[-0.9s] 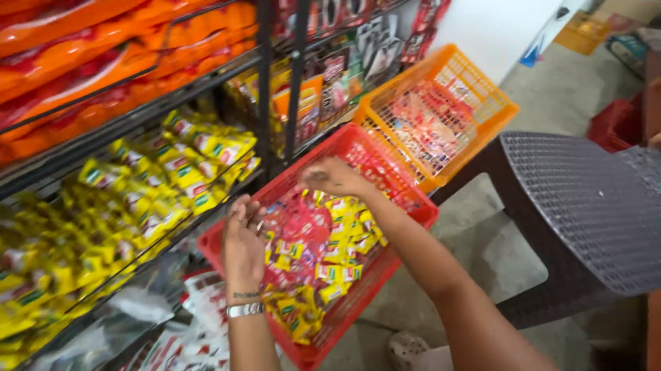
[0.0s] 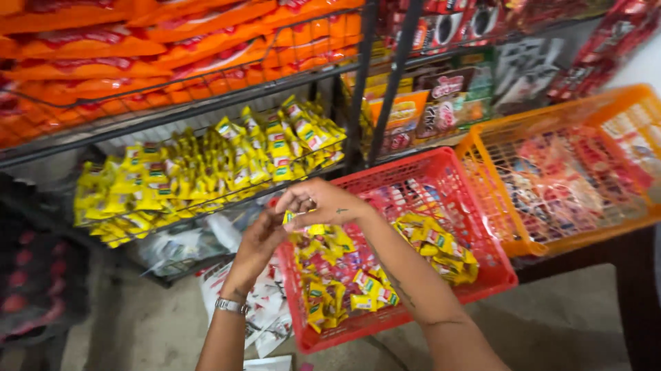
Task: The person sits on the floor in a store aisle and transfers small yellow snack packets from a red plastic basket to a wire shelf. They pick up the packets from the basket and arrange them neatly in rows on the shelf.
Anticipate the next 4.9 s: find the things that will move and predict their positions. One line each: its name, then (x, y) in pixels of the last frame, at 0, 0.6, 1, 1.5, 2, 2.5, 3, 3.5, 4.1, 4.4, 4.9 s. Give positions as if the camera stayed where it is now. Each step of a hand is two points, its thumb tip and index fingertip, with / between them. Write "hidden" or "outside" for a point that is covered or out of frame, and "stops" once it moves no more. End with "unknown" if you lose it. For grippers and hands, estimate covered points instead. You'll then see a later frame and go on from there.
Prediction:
strip of yellow snack packets: (308, 235) (265, 229) (317, 189) (300, 213) (261, 227) (282, 204) (270, 145) hidden hidden hidden hidden
left hand: (288, 228)/(288, 215) (252, 228)/(254, 214) (288, 250)/(285, 238) (251, 227)/(248, 208) (251, 230)/(249, 209) (225, 210)/(233, 199) (214, 214)/(227, 203) (252, 213)/(259, 209) (261, 214)/(265, 210) (257, 213)/(261, 209) (261, 216)/(266, 212)
right hand: (291, 229)/(283, 215) (278, 221)/(274, 214) (362, 132)/(335, 128) (313, 157)/(294, 161) (253, 232)/(234, 212) (276, 203)/(256, 185) (266, 151)/(282, 125) (323, 217)/(320, 213) (338, 250)/(333, 241) (352, 263)/(346, 246) (343, 265)/(335, 248)

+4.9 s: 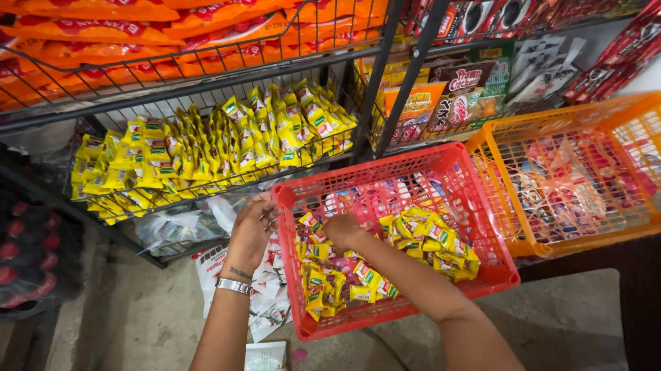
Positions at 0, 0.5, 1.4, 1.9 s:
strip of yellow snack packets: (333, 247) (315, 217) (226, 198) (237, 214)
strip of yellow snack packets: (316, 278) (316, 278) (318, 269) (320, 253)
left hand: (262, 201)/(268, 197) (304, 223)/(299, 214) (207, 187)/(203, 184) (236, 191)/(238, 186)
right hand: (341, 256)/(335, 238) (301, 206)/(300, 185) (334, 280)/(337, 262) (318, 243)/(321, 225)

